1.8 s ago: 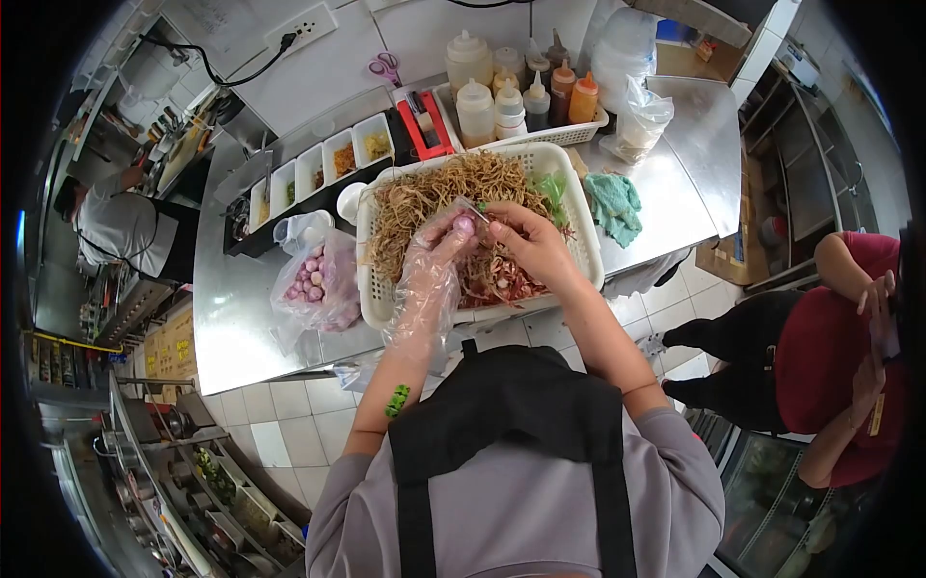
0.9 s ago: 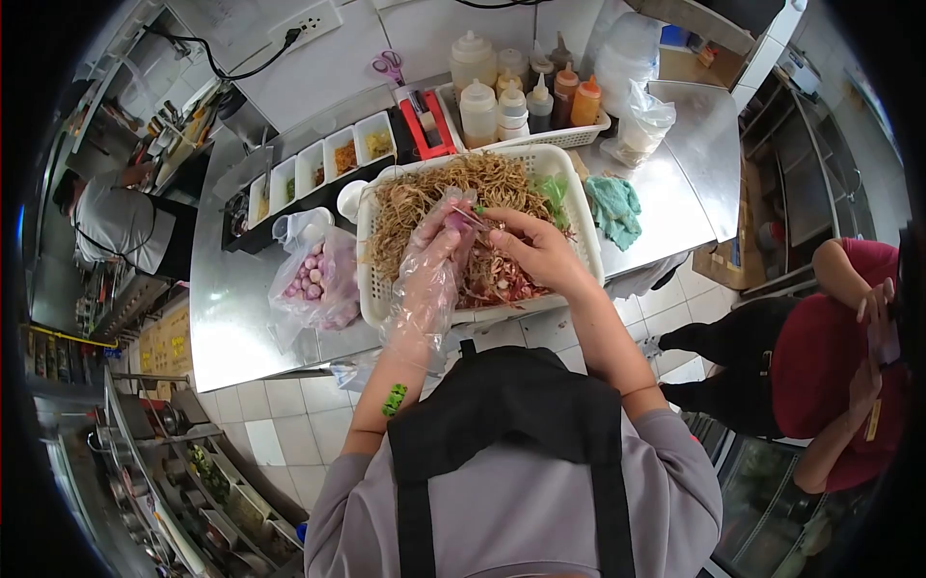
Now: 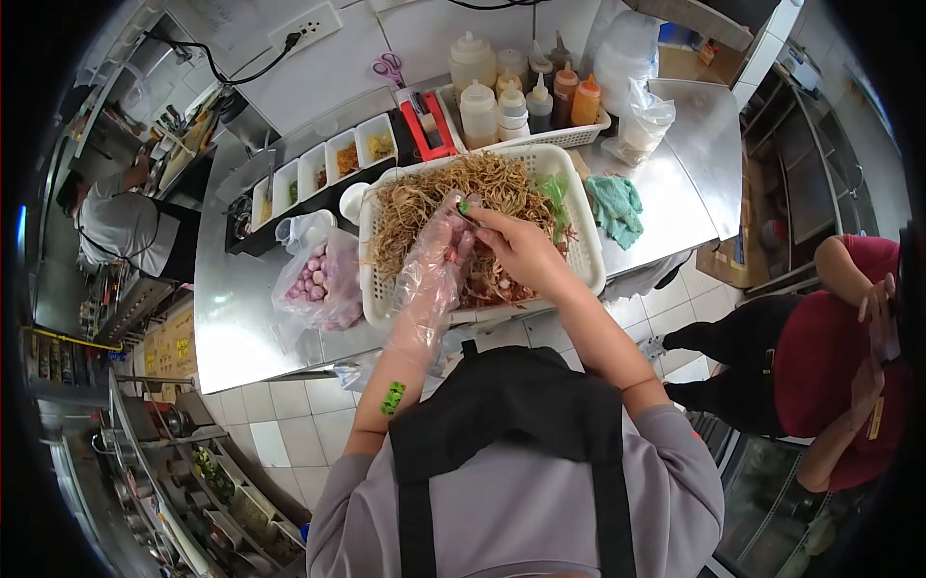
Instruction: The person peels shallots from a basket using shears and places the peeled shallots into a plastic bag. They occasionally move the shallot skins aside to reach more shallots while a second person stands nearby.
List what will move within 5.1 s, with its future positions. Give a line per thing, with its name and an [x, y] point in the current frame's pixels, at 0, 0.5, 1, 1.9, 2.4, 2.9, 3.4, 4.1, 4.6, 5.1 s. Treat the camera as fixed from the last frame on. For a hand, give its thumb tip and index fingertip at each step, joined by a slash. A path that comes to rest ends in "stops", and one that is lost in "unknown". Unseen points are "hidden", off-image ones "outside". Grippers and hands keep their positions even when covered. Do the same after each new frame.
small metal shears: [467, 220] [461, 221] [454, 232] [485, 230] [478, 222] [479, 230] [480, 226] [471, 229] [472, 216] [434, 234]
pale purple shallot: [456, 220] [446, 223] [441, 221] [450, 221] [454, 224] [456, 228] [455, 227] [458, 232] [448, 230] [419, 230]
left hand: [441, 218]/[453, 197] [428, 224]/[437, 204] [426, 229]/[440, 212] [427, 220]/[446, 209] [454, 225]/[451, 216] [448, 227]/[446, 215] [440, 224]/[448, 211] [464, 235]/[463, 209] [437, 232]/[441, 217] [404, 236]/[409, 214]
right hand: [481, 235]/[470, 213] [476, 237]/[470, 209] [471, 251]/[464, 224] [492, 244]/[486, 215] [490, 235]/[481, 213] [489, 250]/[478, 225] [491, 240]/[479, 222] [492, 245]/[482, 220] [484, 230]/[469, 219] [447, 252]/[440, 228]

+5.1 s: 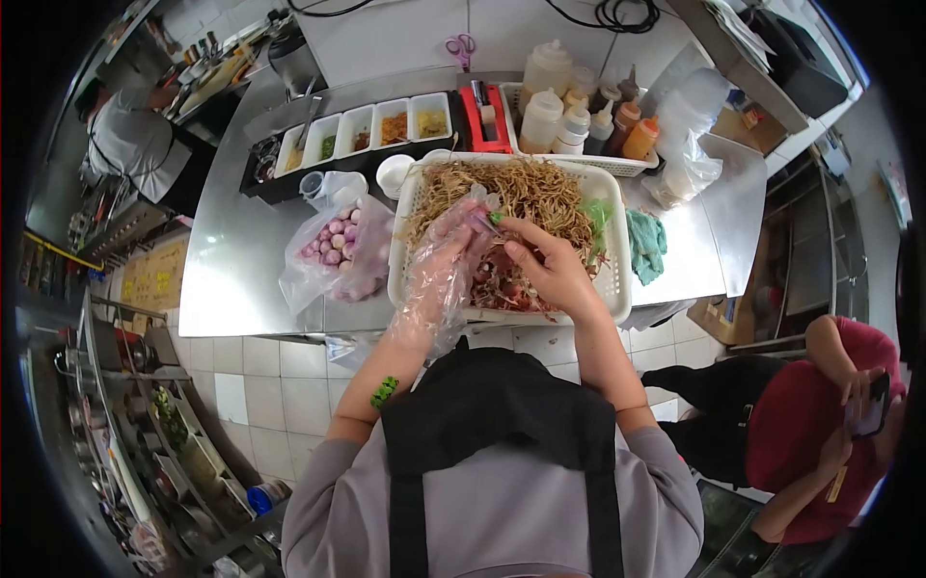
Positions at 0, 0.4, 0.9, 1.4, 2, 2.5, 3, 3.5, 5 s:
small metal shears: [495, 230] [488, 219] [451, 237] [484, 218] [463, 233] [458, 231] [490, 205] [523, 209] [499, 181]
pale purple shallot: [477, 221] [458, 220] [440, 232] [465, 227] [445, 232] [440, 231] [444, 220] [366, 210] hidden
left hand: [462, 224]/[469, 202] [445, 220]/[453, 202] [438, 233]/[445, 214] [454, 234]/[460, 210] [432, 234]/[430, 216] [436, 231]/[434, 211] [434, 228]/[438, 209] [355, 224]/[361, 197] [465, 235]/[468, 220]
right hand: [505, 251]/[501, 225] [495, 238]/[492, 219] [465, 258]/[464, 228] [495, 236]/[491, 219] [478, 251]/[466, 222] [475, 245]/[461, 222] [498, 224]/[496, 199] [526, 226]/[537, 216] [498, 208]/[498, 200]

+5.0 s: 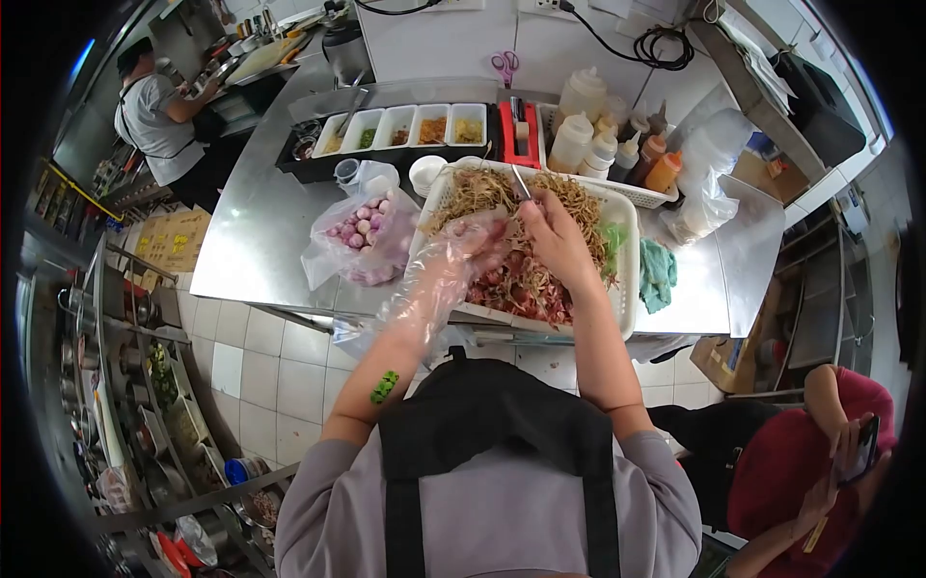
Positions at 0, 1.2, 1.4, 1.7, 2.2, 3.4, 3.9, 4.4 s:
small metal shears: [524, 188] [487, 218] [486, 223] [489, 225] [505, 217] [476, 229] [487, 234] [486, 232]
small reddish shallot: [496, 228] [483, 230] [479, 230] [482, 230] [499, 228] [468, 229] [477, 233] [481, 235]
left hand: [485, 233]/[491, 221] [479, 229]/[482, 222] [467, 222]/[475, 214] [472, 224]/[478, 214] [482, 230]/[490, 218] [459, 226]/[465, 213] [470, 226]/[479, 214] [478, 234]/[481, 226]
right hand: [520, 212]/[521, 206] [496, 232]/[495, 218] [495, 236]/[492, 229] [498, 239]/[497, 235] [508, 228]/[509, 216] [487, 246]/[485, 219] [497, 249]/[493, 221] [498, 247]/[496, 224]

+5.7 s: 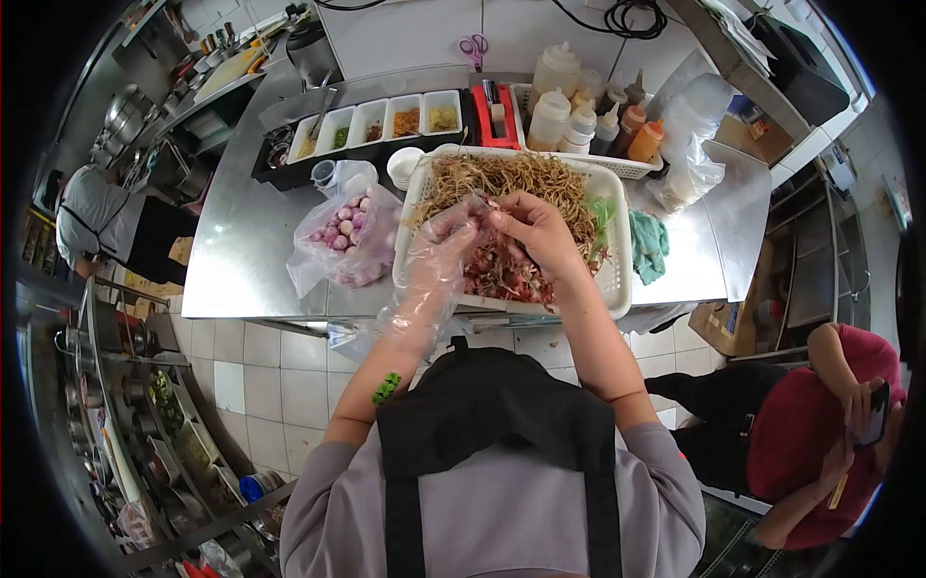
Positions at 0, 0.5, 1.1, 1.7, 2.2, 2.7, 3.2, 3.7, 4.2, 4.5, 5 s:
small metal shears: [485, 204] [484, 219] [477, 224] [480, 213] [481, 208] [491, 212] [504, 205] [492, 225] [486, 225] [483, 223] [486, 217]
small reddish shallot: [479, 212] [465, 209] [467, 225] [469, 214] [464, 210] [465, 213] [468, 215] [466, 219] [463, 220] stops
left hand: [473, 225]/[476, 206] [451, 218]/[451, 199] [462, 220]/[459, 204] [471, 218]/[470, 201] [456, 216]/[458, 202] [452, 215]/[451, 196] [459, 214]/[465, 207] [455, 216]/[469, 220] [449, 217]/[464, 218] [447, 215]/[464, 214] [446, 213]/[457, 204]
right hand: [492, 217]/[491, 218] [489, 244]/[485, 212] [487, 240]/[480, 215] [489, 226]/[486, 207] [489, 223]/[488, 204] [497, 230]/[495, 199] [506, 221]/[501, 198] [504, 244]/[491, 218] [497, 242]/[486, 217] [495, 243]/[483, 218] [497, 234]/[485, 210]

